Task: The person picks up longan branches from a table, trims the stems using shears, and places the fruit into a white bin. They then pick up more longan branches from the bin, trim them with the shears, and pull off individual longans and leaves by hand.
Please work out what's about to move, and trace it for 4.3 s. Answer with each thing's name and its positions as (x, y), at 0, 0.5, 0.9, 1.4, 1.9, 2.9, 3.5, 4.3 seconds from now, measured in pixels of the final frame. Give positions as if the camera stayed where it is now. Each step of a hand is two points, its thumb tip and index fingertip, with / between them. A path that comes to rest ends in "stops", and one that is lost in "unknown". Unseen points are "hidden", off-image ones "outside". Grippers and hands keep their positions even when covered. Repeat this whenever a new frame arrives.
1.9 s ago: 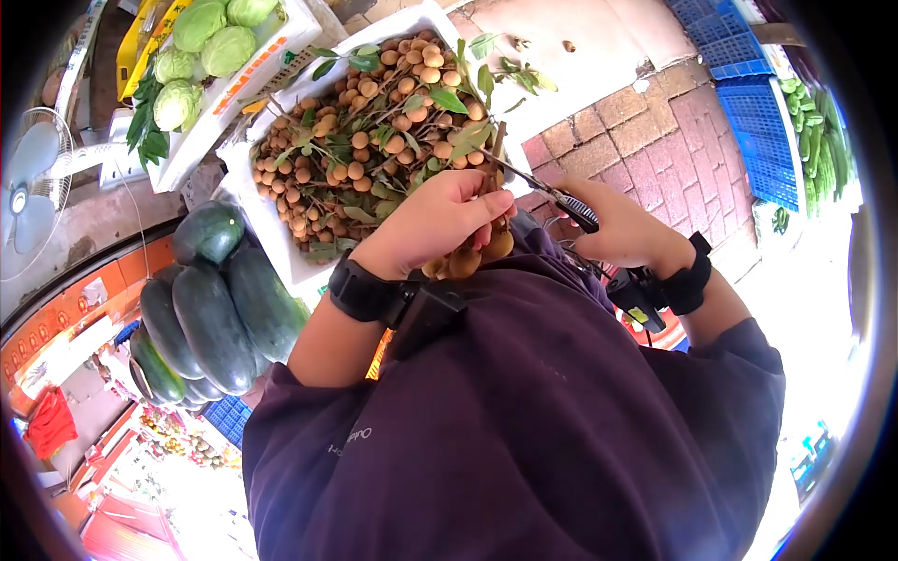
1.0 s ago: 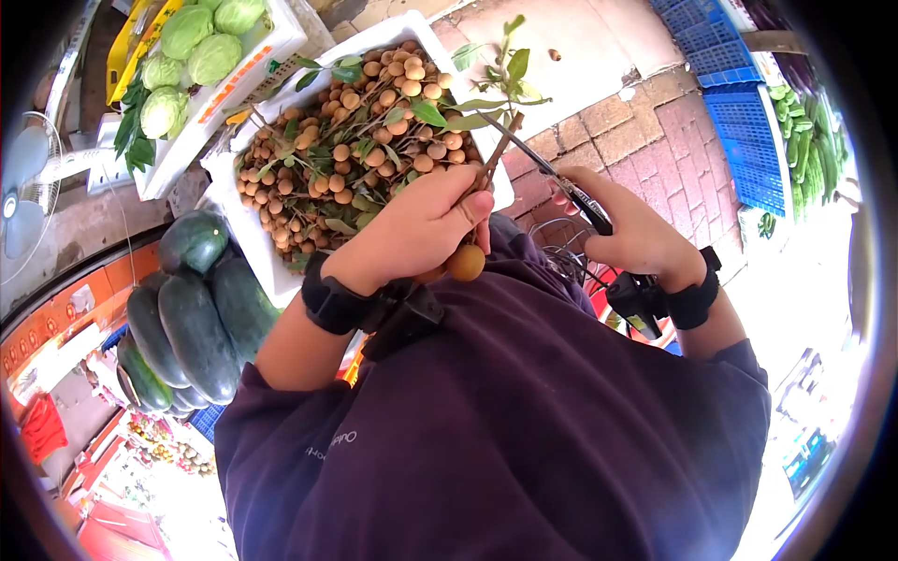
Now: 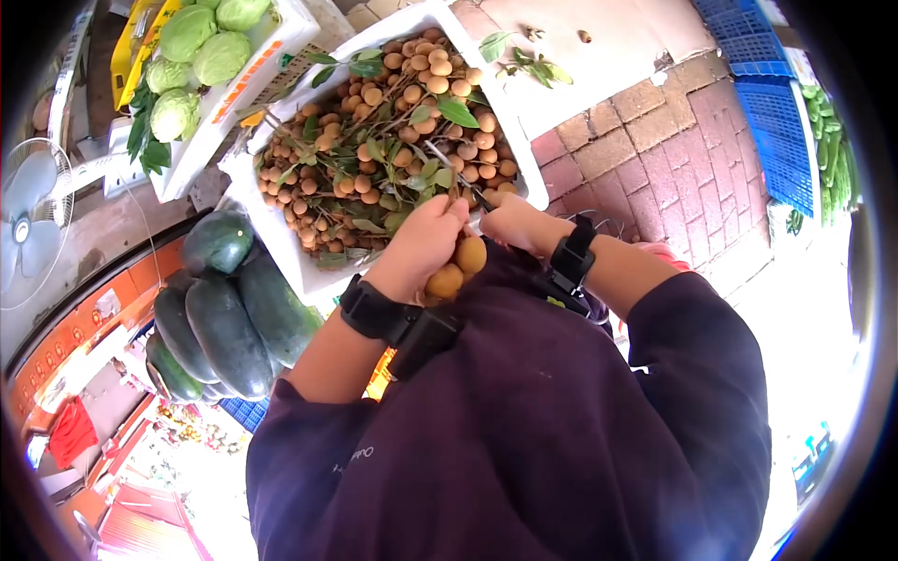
black-handled pruning shears: (469, 189) (507, 115) (431, 126) (401, 172) (440, 172) (408, 122) (421, 144) (421, 144)
bunch of longan branches: (456, 252) (429, 228) (431, 214) (374, 228) (406, 217) (357, 268) (334, 325) (355, 361)
left hand: (458, 202)/(461, 224) (438, 178)/(443, 197) (447, 221)/(444, 227) (373, 239)/(358, 228) (378, 229)/(377, 231) (358, 296)/(364, 303) (342, 349)/(345, 358) (370, 383)/(378, 383)
right hand: (484, 227)/(487, 231) (488, 160)/(492, 154) (450, 187)/(436, 171) (406, 227)/(402, 215) (446, 228)/(439, 210) (427, 148)/(428, 101) (324, 248)/(318, 235) (289, 233)/(289, 232)

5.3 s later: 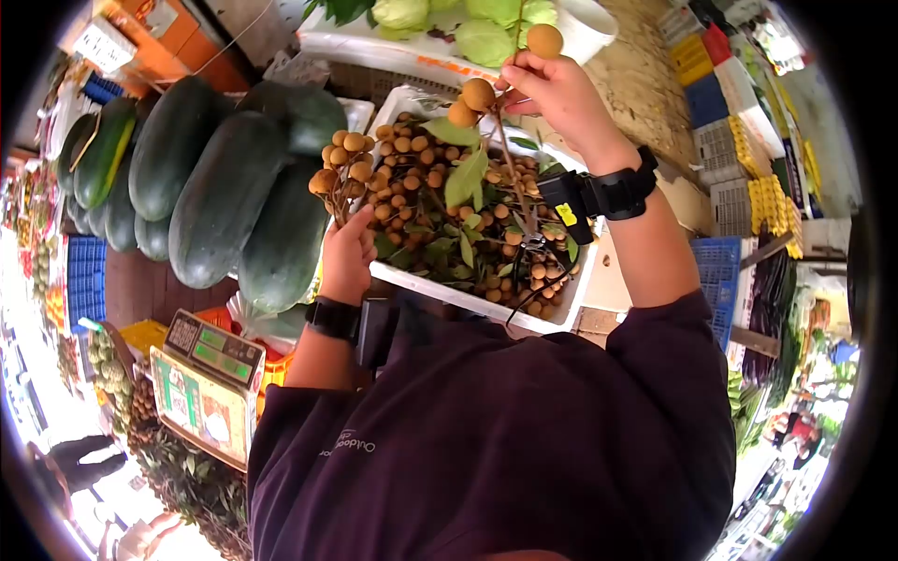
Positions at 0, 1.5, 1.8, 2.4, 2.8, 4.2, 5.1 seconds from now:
black-handled pruning shears: (533, 250) (533, 250) (533, 250) (537, 237) (562, 265) (477, 210) (467, 239)
bunch of longan branches: (344, 174) (444, 250) (450, 245) (458, 235) (475, 228) (455, 257) (446, 293)
left hand: (366, 208)/(356, 223) (460, 271)/(449, 292) (435, 272)/(436, 300) (459, 270)/(468, 274) (484, 265)/(491, 268) (481, 308)/(483, 288) (461, 331)/(463, 316)
right hand: (506, 68)/(499, 75) (471, 215)/(468, 213) (507, 250)/(516, 236) (526, 270)/(561, 238) (540, 312)/(538, 291) (481, 214)/(456, 216) (455, 251)/(434, 264)

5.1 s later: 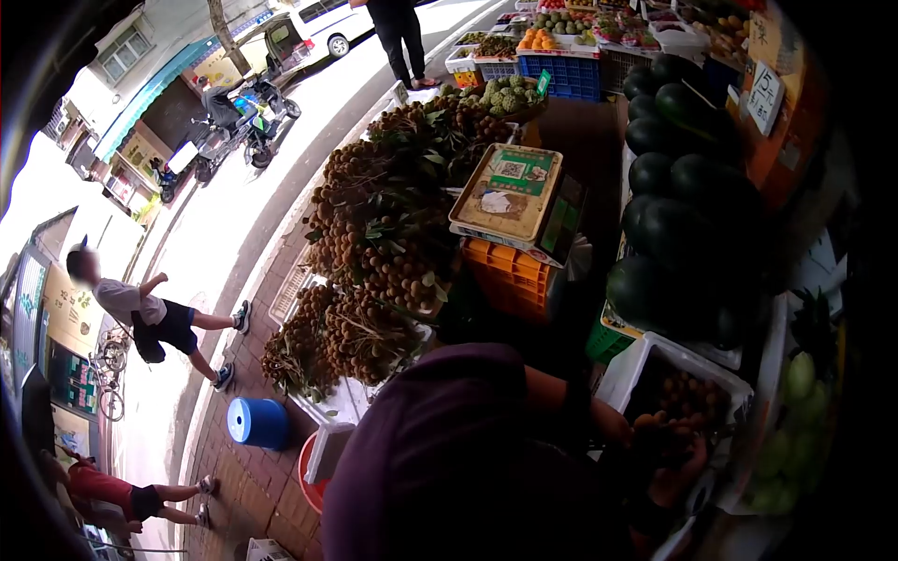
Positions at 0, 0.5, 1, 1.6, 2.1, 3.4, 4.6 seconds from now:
black-handled pruning shears: (697, 442) (701, 462) (714, 453) (718, 492) (710, 524) (721, 531) outside
bunch of longan branches: (659, 432) (668, 455) (677, 446) (669, 468) (665, 455) (686, 486) (679, 494)
left hand: (628, 445)/(626, 449) (637, 467)/(632, 476) (642, 459)/(630, 476) (649, 463)/(632, 473) (641, 462)/(638, 472) (643, 492)/(652, 488) (660, 490)/(666, 482)
right hand: (692, 435)/(684, 421) (695, 458)/(690, 439) (705, 455)/(696, 437) (696, 482)/(701, 473) (692, 516)/(699, 504) (707, 514)/(716, 506) outside

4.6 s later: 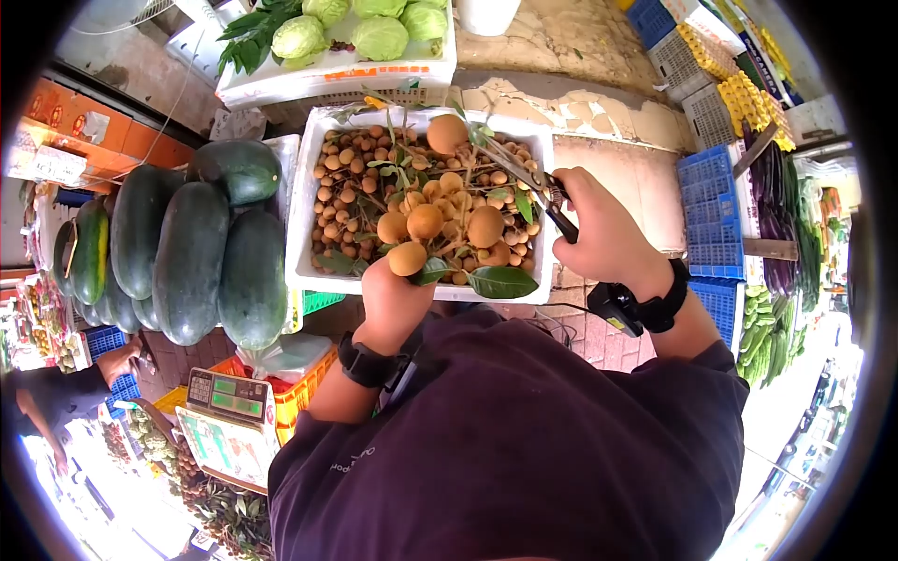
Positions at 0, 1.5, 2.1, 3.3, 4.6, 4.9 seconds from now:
black-handled pruning shears: (540, 187) (562, 250) (542, 261) (457, 252) stops
bunch of longan branches: (438, 224) (419, 221) (383, 234) (298, 263) (376, 174) (386, 186)
left hand: (438, 264)/(425, 258) (437, 267)/(428, 268) (394, 269)/(391, 297) (328, 290)/(325, 304) (415, 212)/(400, 224) (415, 239)/(401, 252)
right hand: (566, 233)/(556, 178) (565, 285)/(565, 244) (522, 273)/(526, 276) (445, 226)/(446, 230) (417, 301)/(397, 277) (413, 323)/(405, 314)

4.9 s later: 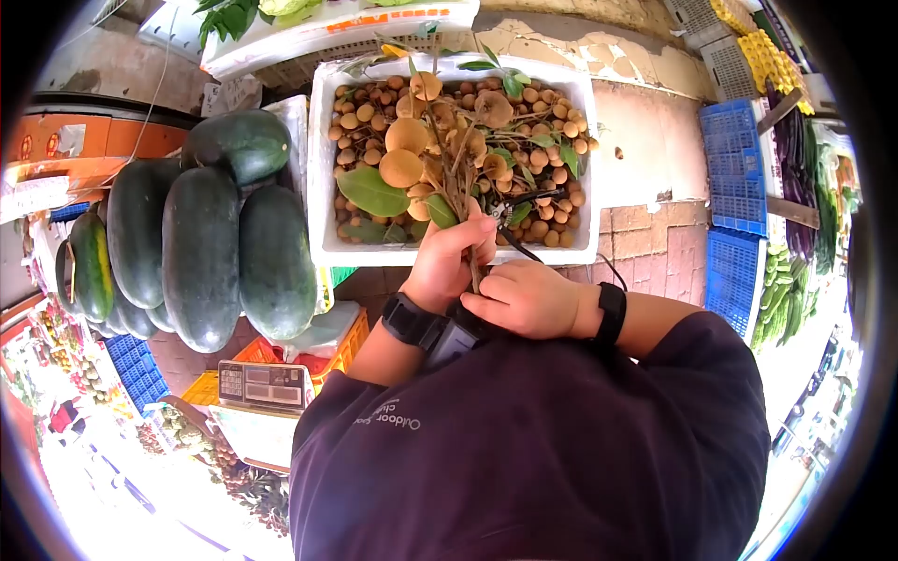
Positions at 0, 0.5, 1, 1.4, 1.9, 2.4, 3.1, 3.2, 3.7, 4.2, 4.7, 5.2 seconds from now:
bunch of longan branches: (442, 154) (475, 176) (445, 171) (365, 211) (347, 259) (383, 180) (410, 145) (402, 152) (400, 152) (387, 187) (389, 213) (385, 248)
left hand: (486, 218)/(468, 233) (511, 251)/(498, 262) (504, 253)/(486, 266) (427, 241)/(433, 273) (402, 298)/(403, 305) (428, 222)/(428, 230) (440, 175)/(461, 190) (428, 175)/(448, 198) (436, 172)/(439, 212) (447, 235)/(445, 238) (463, 272)/(457, 270) (467, 322)/(438, 323)
right hand: (485, 313)/(475, 303) (494, 320)/(478, 317) (495, 325)/(482, 316) (473, 314)/(477, 297) (503, 128)/(503, 125) (597, 62)/(595, 69) (502, 198)/(480, 185) (518, 160)/(500, 168) (504, 158)/(503, 149) (467, 289)/(458, 276) (543, 232)/(549, 229) (516, 257)/(527, 195)

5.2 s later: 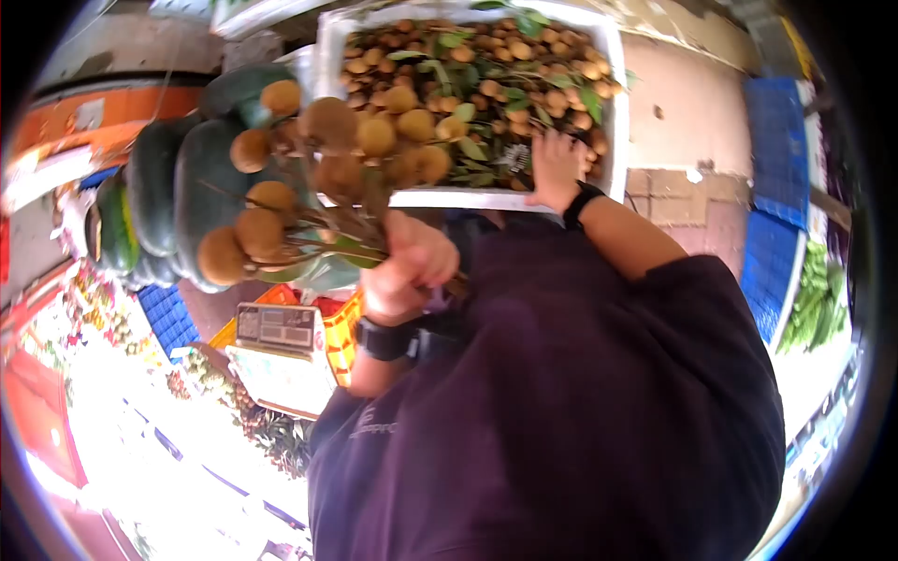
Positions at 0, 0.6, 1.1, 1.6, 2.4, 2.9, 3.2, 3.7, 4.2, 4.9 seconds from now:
black-handled pruning shears: (519, 158) (550, 135) (614, 74) (468, 156) (508, 173) (584, 180) (600, 162) (629, 128) (612, 116) (635, 151)
bunch of longan branches: (337, 175) (373, 179) (358, 151) (299, 159) (277, 183) (292, 164) (296, 156) (292, 172) (335, 198) (340, 179)
left hand: (422, 256)/(398, 257) (470, 292)/(430, 269) (463, 225)/(435, 231) (443, 196)/(441, 169) (402, 167)/(407, 178) (451, 154)/(435, 167) (452, 163)/(458, 170) (441, 154)/(437, 129) (422, 172)/(429, 149) (428, 161)/(446, 147)
right hand: (529, 204)/(542, 139) (555, 182)/(542, 128) (643, 131)/(641, 78) (637, 224)/(580, 87) (623, 273)/(600, 136) (665, 256)/(646, 155) (660, 249)/(655, 143) (701, 225)/(691, 101) (697, 241)/(696, 89) (710, 240)/(714, 121)

